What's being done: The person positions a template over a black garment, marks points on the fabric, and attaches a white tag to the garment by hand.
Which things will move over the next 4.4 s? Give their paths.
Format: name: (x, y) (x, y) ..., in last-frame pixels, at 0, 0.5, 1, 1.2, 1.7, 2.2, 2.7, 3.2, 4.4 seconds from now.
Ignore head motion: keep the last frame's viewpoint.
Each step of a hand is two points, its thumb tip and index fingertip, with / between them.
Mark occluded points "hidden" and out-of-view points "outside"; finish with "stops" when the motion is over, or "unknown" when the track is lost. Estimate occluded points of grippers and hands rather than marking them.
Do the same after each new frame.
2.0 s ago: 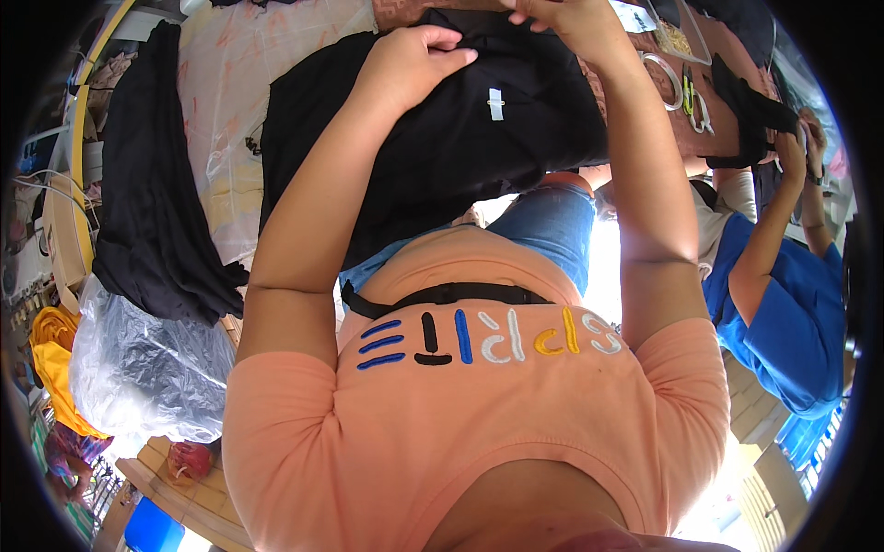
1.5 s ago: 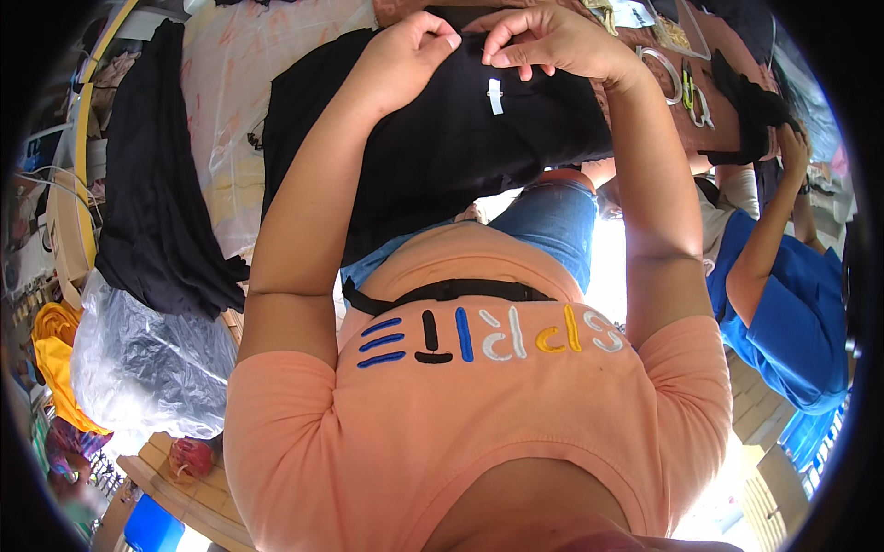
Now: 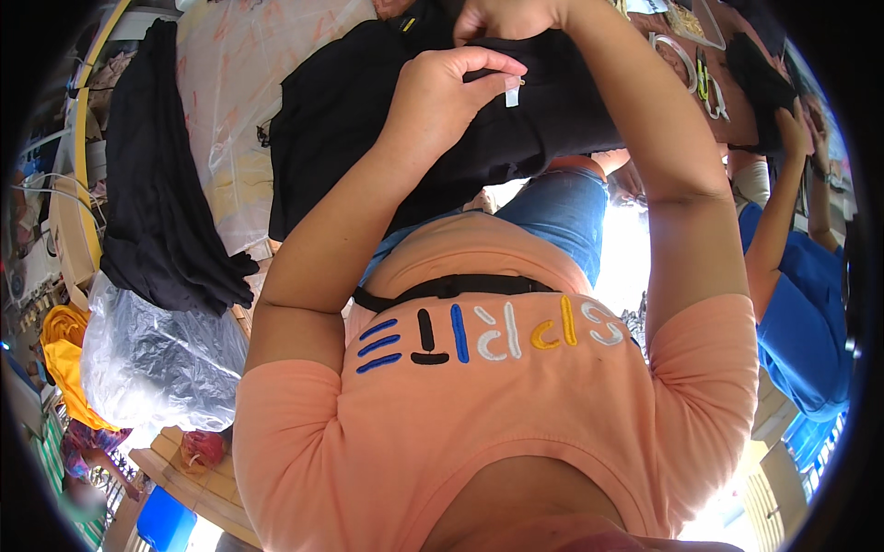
black garment: (449, 117) (449, 125) (453, 127) (453, 127) (453, 127) (453, 130) (452, 134) (456, 129) (455, 136)
small white tag: (512, 94) (500, 90) stops
sewing needle with black thread: hidden hidden hidden hidden hidden (527, 41) (505, 71) (544, 44) (613, 176)
left hand: (514, 86)/(511, 76) (498, 82)/(494, 73) (503, 83)/(499, 75) (503, 85)/(499, 76) (503, 85)/(498, 76) (501, 82)/(498, 74) (499, 78)/(494, 66) (498, 81)/(497, 67) (500, 83)/(499, 72)
right hand: (484, 63)/(471, 64) (525, 66)/(512, 63) (530, 67)/(519, 67) (532, 66)/(523, 66) (529, 68)/(519, 67) (537, 46)/(530, 33) (518, 66)/(519, 58) (552, 55)/(554, 45) (627, 165)/(640, 152)

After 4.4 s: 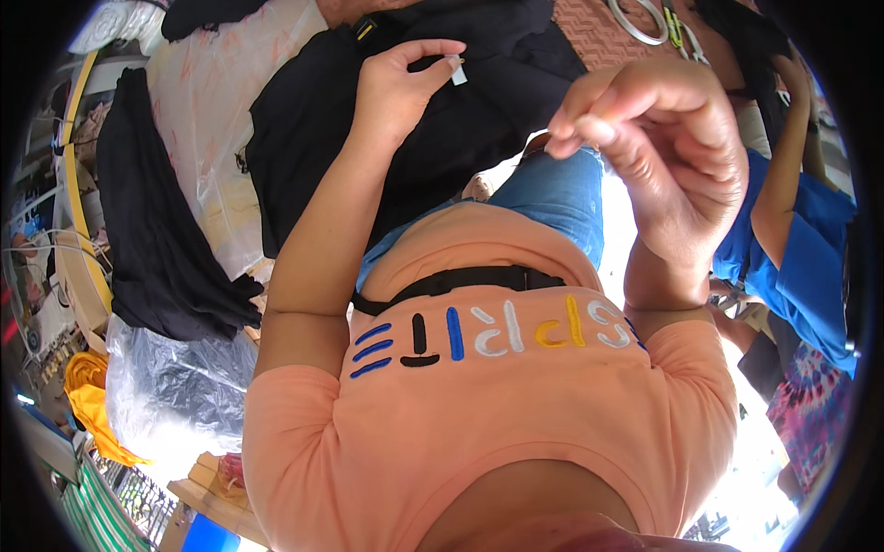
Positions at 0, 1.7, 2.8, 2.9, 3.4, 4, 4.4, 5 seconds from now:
sewing needle with black thread: (564, 128) (473, 67) (464, 58) (456, 58) hidden hidden hidden (603, 76)
right hand: (579, 113)/(586, 94) (496, 79)/(484, 64) (474, 65)/(465, 51) (468, 66)/(458, 49) (493, 2)/outside outside outside (605, 71)/(602, 48)

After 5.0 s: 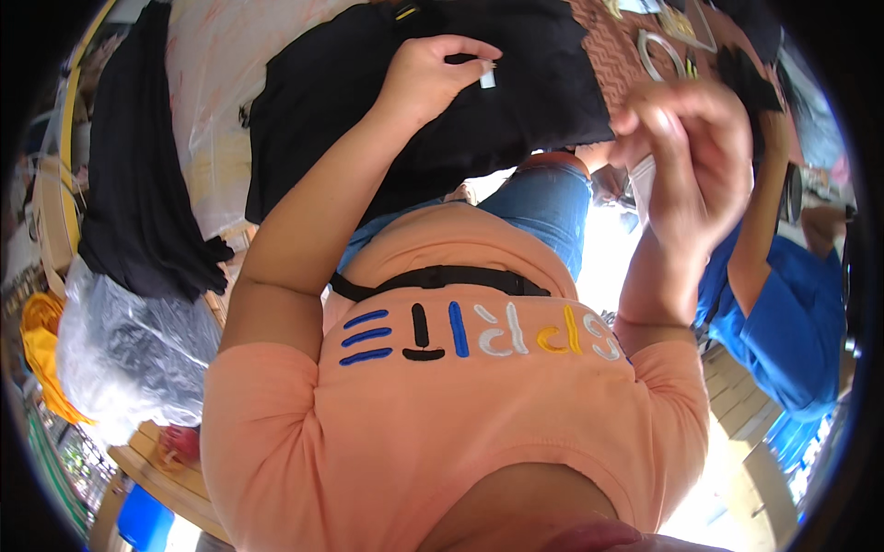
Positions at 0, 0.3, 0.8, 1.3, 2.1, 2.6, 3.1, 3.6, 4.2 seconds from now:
sewing needle with black thread: (628, 105) (503, 197) (505, 71) (503, 73) (501, 72) (484, 61) (480, 58) (524, 6) outside
right hand: (631, 100)/(634, 80) (519, 180)/(506, 174) (515, 83)/(508, 71) (516, 87)/(508, 73) (507, 79)/(507, 73) (494, 70)/(495, 55) (493, 64)/(487, 55) (531, 8)/(530, 5) outside

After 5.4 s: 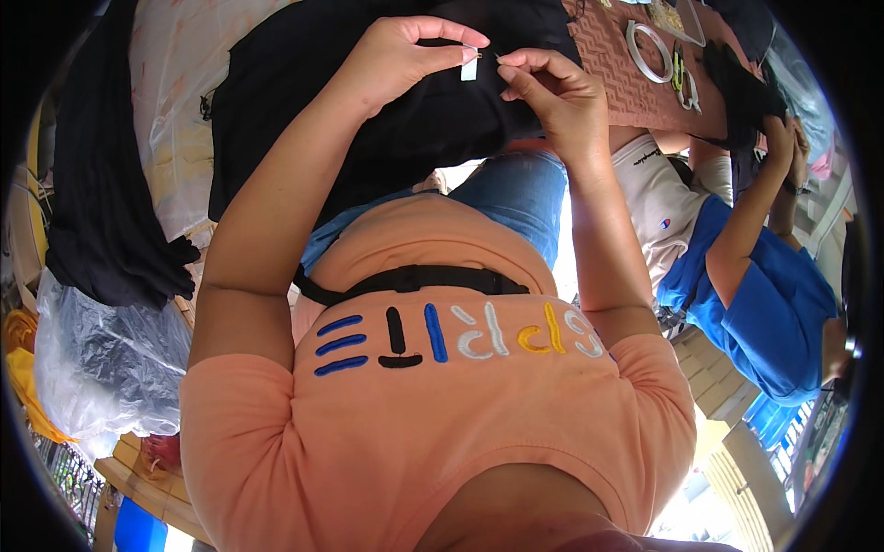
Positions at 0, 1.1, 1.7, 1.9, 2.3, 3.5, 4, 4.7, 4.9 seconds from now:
sewing needle with black thread: (497, 59) (488, 62) (485, 56) (478, 50) (497, 19) (571, 12) (588, 16) (646, 24) (651, 25)
right hand: (504, 72)/(501, 59) (500, 76)/(496, 65) (495, 63)/(493, 52) (483, 59)/(487, 46) (503, 24)/(503, 15) (589, 16)/(597, 8) (606, 16)/(619, 9) (657, 23)/(676, 19) (669, 28)/(692, 20)

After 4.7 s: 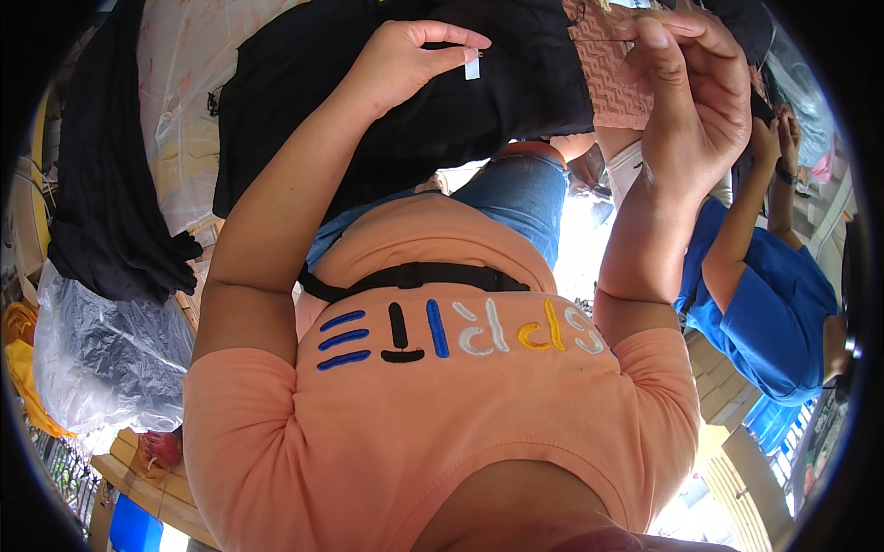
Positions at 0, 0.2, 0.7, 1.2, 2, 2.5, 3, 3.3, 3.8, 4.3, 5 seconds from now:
sewing needle with black thread: (637, 22) (640, 22) (623, 45) (517, 56) (483, 60) (483, 61) hidden hidden hidden hidden hidden
left hand: (473, 57)/(481, 48) (471, 58)/(479, 49) (472, 60)/(477, 50) (470, 55)/(480, 46) (468, 61)/(481, 49) (471, 65)/(484, 47) (478, 66)/(502, 37) (481, 68)/(513, 45) (491, 52)/(504, 34) (478, 51)/(479, 19) (475, 56)/(476, 26)
right hand: (647, 21)/(666, 16) (657, 24)/(680, 15) (634, 58)/(655, 40) (531, 71)/(533, 51) (493, 76)/(490, 63) (492, 74)/(491, 61) outside (511, 46)/(493, 52) (492, 43)/(481, 49) outside outside

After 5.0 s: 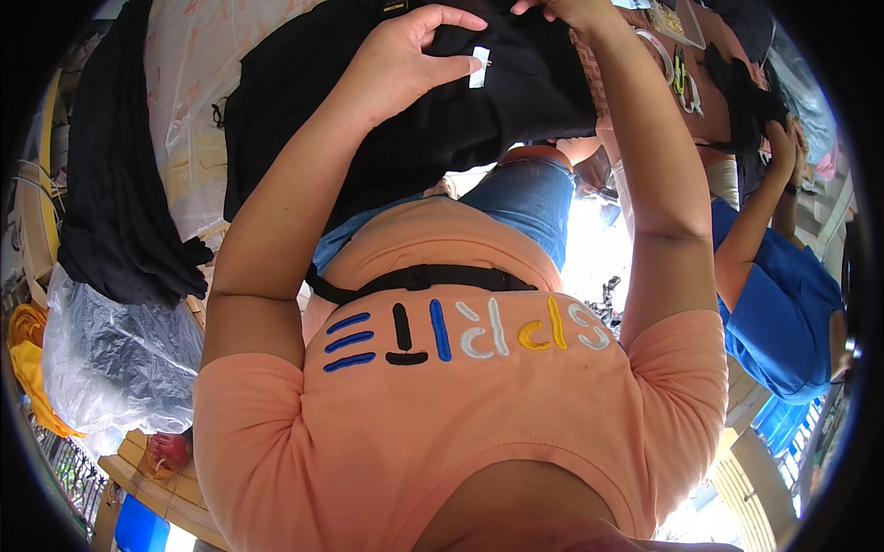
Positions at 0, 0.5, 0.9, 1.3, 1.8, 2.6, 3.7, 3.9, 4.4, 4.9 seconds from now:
black garment: (421, 110) (423, 111) (424, 112) (424, 112) (423, 111) (441, 82) (421, 81) (421, 84) (430, 84) (450, 89)
sewing needle with black thread: hidden hidden hidden hidden hidden hidden (493, 25) (532, 19) (538, 23) (711, 52)
right hand: outside outside outside outside outside outside (497, 36)/(505, 33) (528, 22)/(521, 27) (544, 34)/(528, 38) (711, 59)/(707, 51)

